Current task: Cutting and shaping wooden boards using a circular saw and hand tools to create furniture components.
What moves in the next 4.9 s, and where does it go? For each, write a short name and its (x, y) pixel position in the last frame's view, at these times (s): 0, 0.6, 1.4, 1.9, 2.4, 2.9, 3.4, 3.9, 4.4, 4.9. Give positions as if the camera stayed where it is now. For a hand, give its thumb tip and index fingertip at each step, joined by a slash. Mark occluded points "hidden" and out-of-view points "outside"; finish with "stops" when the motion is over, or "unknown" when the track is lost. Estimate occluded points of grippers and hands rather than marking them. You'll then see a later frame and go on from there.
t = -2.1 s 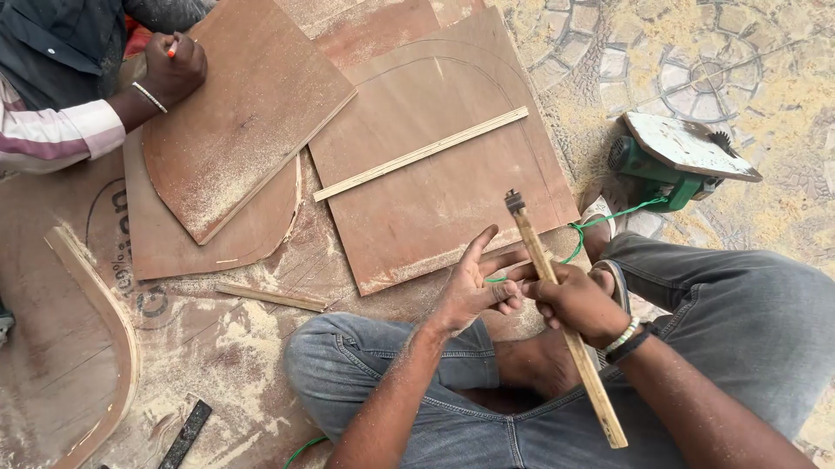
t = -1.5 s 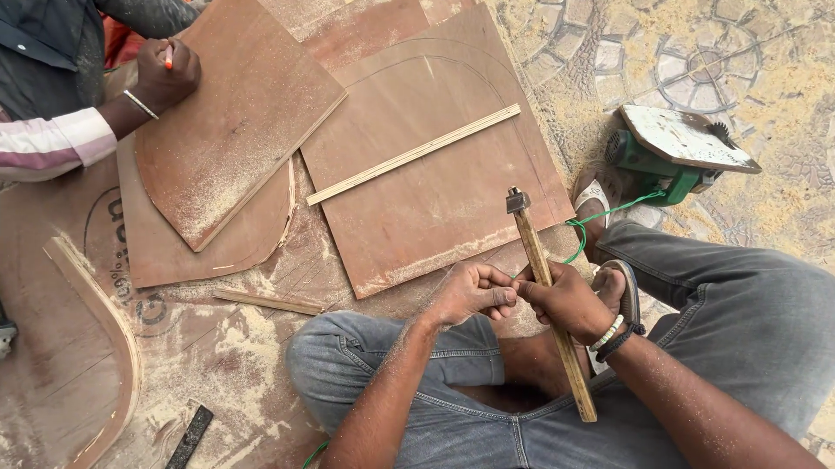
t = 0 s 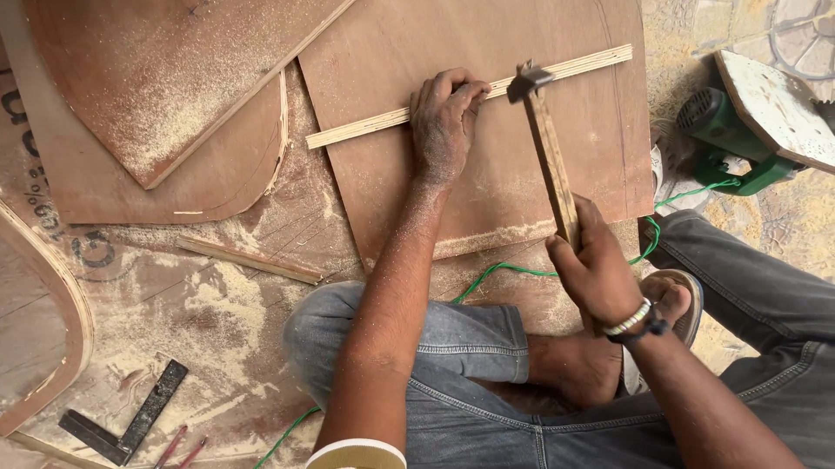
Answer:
wooden-handled hammer: (561, 195) (523, 168) (531, 175) (528, 152) (516, 170) (531, 157) (521, 168) (543, 169) (731, 274) (694, 355)
long pale plywood strip: (470, 96) (468, 101) (466, 103) (471, 97) (478, 99) (478, 95) (481, 97) (484, 92) (490, 48) outside
left hand: (486, 96)/(484, 87) (484, 98)/(479, 90) (480, 100)/(477, 92) (479, 106)/(466, 69) (483, 105)/(467, 74) (484, 107)/(469, 77) (485, 104)/(469, 74) (490, 106)/(476, 75) (518, 98)/(516, 62) (522, 285)/(529, 236)
right hand: (553, 236)/(560, 194) (535, 219)/(534, 197) (542, 221)/(541, 204) (540, 212)/(538, 187) (541, 211)/(545, 197) (541, 205)/(545, 191) (541, 212)/(546, 206) (551, 216)/(553, 209) (660, 272)/(646, 248) unknown

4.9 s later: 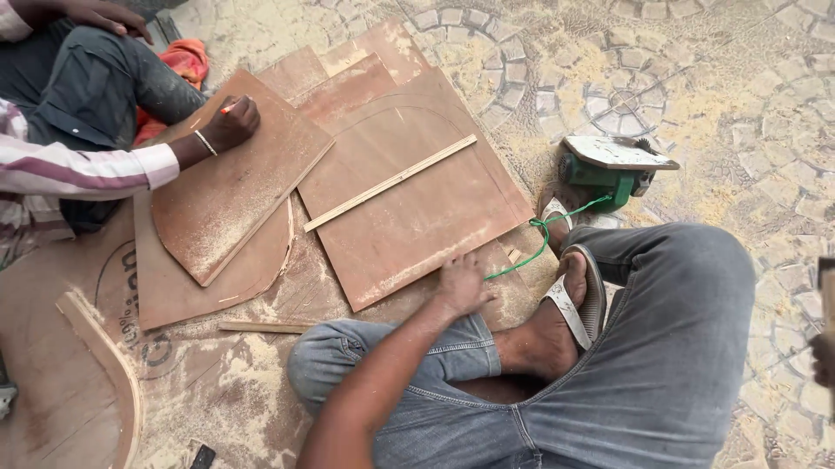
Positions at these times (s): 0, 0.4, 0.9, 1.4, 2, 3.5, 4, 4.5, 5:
wooden-handled hammer: (646, 277) (738, 339) (691, 312) stops
green circular saw: (611, 169) (611, 169) (611, 169) (611, 169) (584, 93) (525, 60) (508, 56) (497, 60) (499, 80)
plywood board with pencilled arcs: (407, 189) (407, 189) (407, 189) (407, 189) (407, 189) (407, 189) (407, 189) (390, 156) (379, 162)
long pale plywood strip: (390, 184) (390, 184) (390, 184) (390, 184) (390, 184) (413, 250) (410, 239) stops
green power cord: (524, 261) (498, 225) (455, 250) (506, 149) stops
left hand: (495, 300)/(479, 264) (486, 243)/(475, 241) (427, 282)/(416, 285) (430, 275)/(426, 264) (461, 304)/(452, 288) (466, 149)/(455, 145) (464, 146)/(454, 139) (461, 141)/(449, 134) (459, 143)/(447, 135)

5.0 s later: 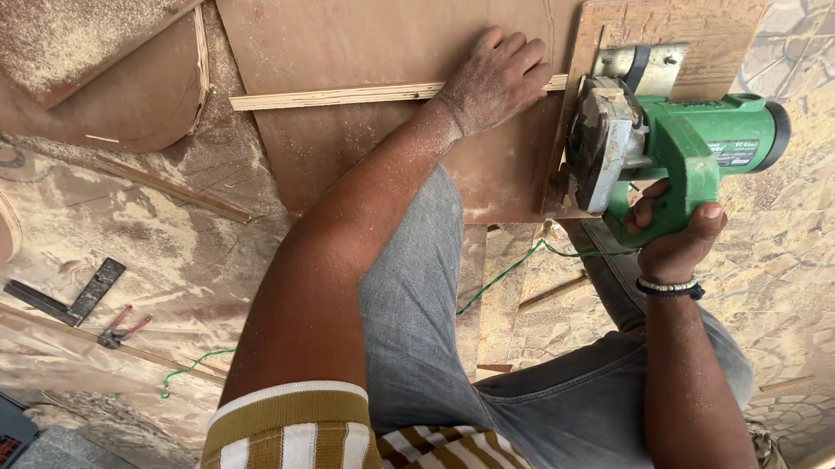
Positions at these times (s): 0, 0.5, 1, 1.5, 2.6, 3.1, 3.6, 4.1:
green circular saw: (665, 141) (653, 132) (651, 118) (661, 101) (680, 38) outside outside outside
plywood board with pencilled arcs: (398, 72) (382, 87) (373, 90) (370, 89) (364, 62) (361, 19) outside (380, 18)
long pale plywood strip: (398, 92) (385, 99) (381, 103) (381, 102) (378, 97) (378, 79) (378, 62) (385, 83)
left hand: (541, 93)/(540, 68) (532, 94)/(532, 71) (527, 96)/(531, 73) (528, 94)/(533, 71) (527, 95)/(530, 70) (521, 86)/(525, 58) (519, 65)/(514, 47) (521, 76)/(516, 48)
right hand: (722, 209)/(655, 195) (720, 202)/(655, 194) (725, 187)/(656, 183) (740, 173)/(665, 168) (775, 115)/(685, 115) (793, 7)/(690, 33) outside outside/(738, 60)

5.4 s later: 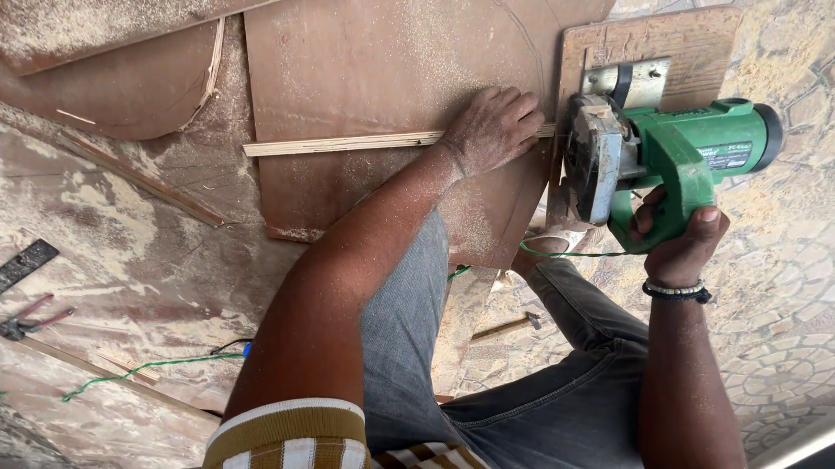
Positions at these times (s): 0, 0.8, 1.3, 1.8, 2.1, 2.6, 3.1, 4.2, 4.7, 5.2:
green circular saw: (659, 150) (671, 82) (691, 4) outside (746, 97) (755, 192) (745, 219) (673, 198) (602, 191) (617, 165)
plywood board with pencilled arcs: (404, 111) (396, 100) (398, 91) (405, 89) (408, 86) (389, 81) (390, 105) (401, 18) (381, 20) (377, 26)
long pale plywood strip: (398, 141) (388, 130) (392, 125) (400, 126) (403, 122) (385, 113) (385, 113) (373, 55) (364, 49) (362, 58)
left hand: (529, 142)/(535, 117) (528, 143)/(531, 118) (532, 136)/(536, 110) (532, 130)/(533, 104) (536, 125)/(535, 95) outside (487, 22)/outside (480, 132)/(490, 96) (484, 119)/(491, 89) (488, 118)/(491, 88)
right hand: (718, 211)/(652, 202) (751, 147)/(670, 149) (796, 55)/(699, 74) outside outside/(753, 139) (815, 217)/(767, 198) (798, 243)/(767, 217) (732, 253)/(656, 226) (637, 248)/(580, 229) (652, 220)/(597, 202)

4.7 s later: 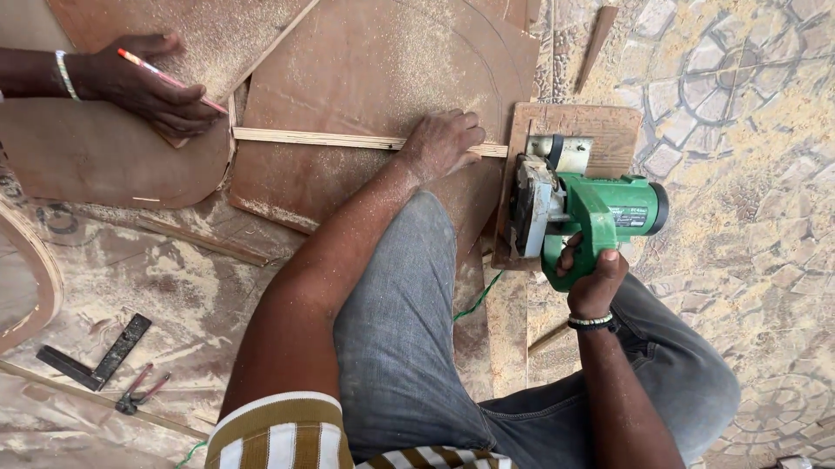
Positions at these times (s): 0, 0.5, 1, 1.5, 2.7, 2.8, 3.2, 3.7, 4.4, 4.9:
green circular saw: (581, 206) (584, 183) (584, 149) (593, 75) (587, 165) (587, 163) (579, 138) (583, 61) (609, 120) (583, 144)
plywood board with pencilled arcs: (378, 117) (378, 121) (368, 126) (363, 117) (371, 128) stops
long pale plywood strip: (369, 142) (369, 148) (366, 149) (363, 149) (370, 158) (370, 160) (367, 163) (364, 157) (366, 158) (374, 167)
left hand: (476, 167)/(474, 143) (479, 165)/(475, 142) (478, 163)/(478, 142) (473, 164)/(472, 140) (476, 161)/(473, 138) (478, 161)/(472, 138) (477, 160)/(471, 138) (476, 156)/(472, 130) (475, 157)/(469, 132) (475, 148)/(466, 128)
right hand: (618, 250)/(575, 241) (620, 224)/(582, 216) (633, 187)/(587, 182) (649, 101)/(594, 109) (623, 208)/(583, 206) (622, 209)/(582, 204) (622, 179)/(582, 177) (639, 84)/(590, 98) (680, 153)/(621, 158) (625, 186)/(588, 187)

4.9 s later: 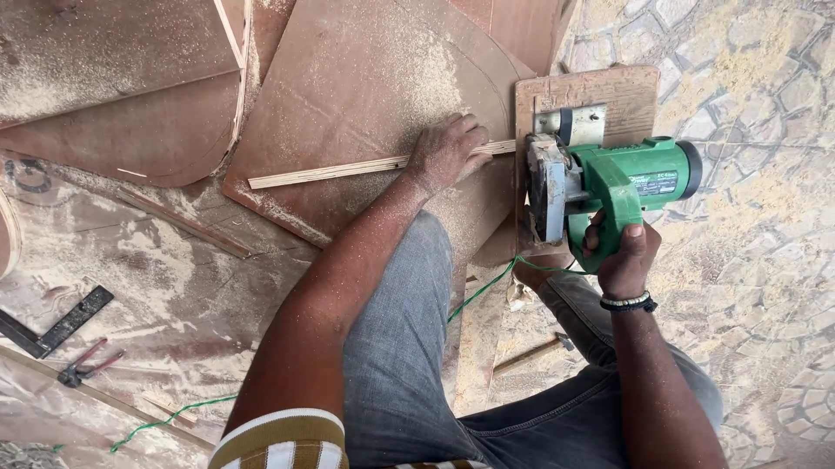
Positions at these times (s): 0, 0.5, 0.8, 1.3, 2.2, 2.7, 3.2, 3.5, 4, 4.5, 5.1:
green circular saw: (603, 176) (603, 136) (613, 96) (630, 38) (604, 154) (601, 117) (591, 36) (656, 90) (688, 166) (678, 184) (586, 164)
plywood board with pencilled arcs: (378, 128) (371, 132) (373, 128) (375, 120) (376, 133) (373, 135) (374, 135) (371, 138) (361, 113) (373, 102) (358, 115)
long pale plywood strip: (382, 164) (383, 167) (384, 166) (382, 166) (385, 174) (387, 177) (391, 177) (384, 187) (356, 154) (356, 154) (363, 163)
left hand: (487, 161)/(482, 138) (488, 161)/(483, 138) (490, 161)/(484, 136) (484, 162)/(477, 136) (487, 160)/(480, 138) (486, 157)/(480, 133) (485, 157)/(476, 135) (478, 163)/(464, 137) (344, 64)/(230, 17) (372, 59)/outside (467, 157)/(463, 135)
right hand: (643, 227)/(598, 218) (649, 187)/(603, 182) (659, 134)/(608, 142) (695, 80)/(634, 84) (650, 206)/(607, 203) (652, 167)/(606, 169) (641, 64)/(598, 76) (741, 128)/(670, 122) (775, 202)/(718, 181) (750, 218)/(685, 201) (634, 210)/(586, 210)

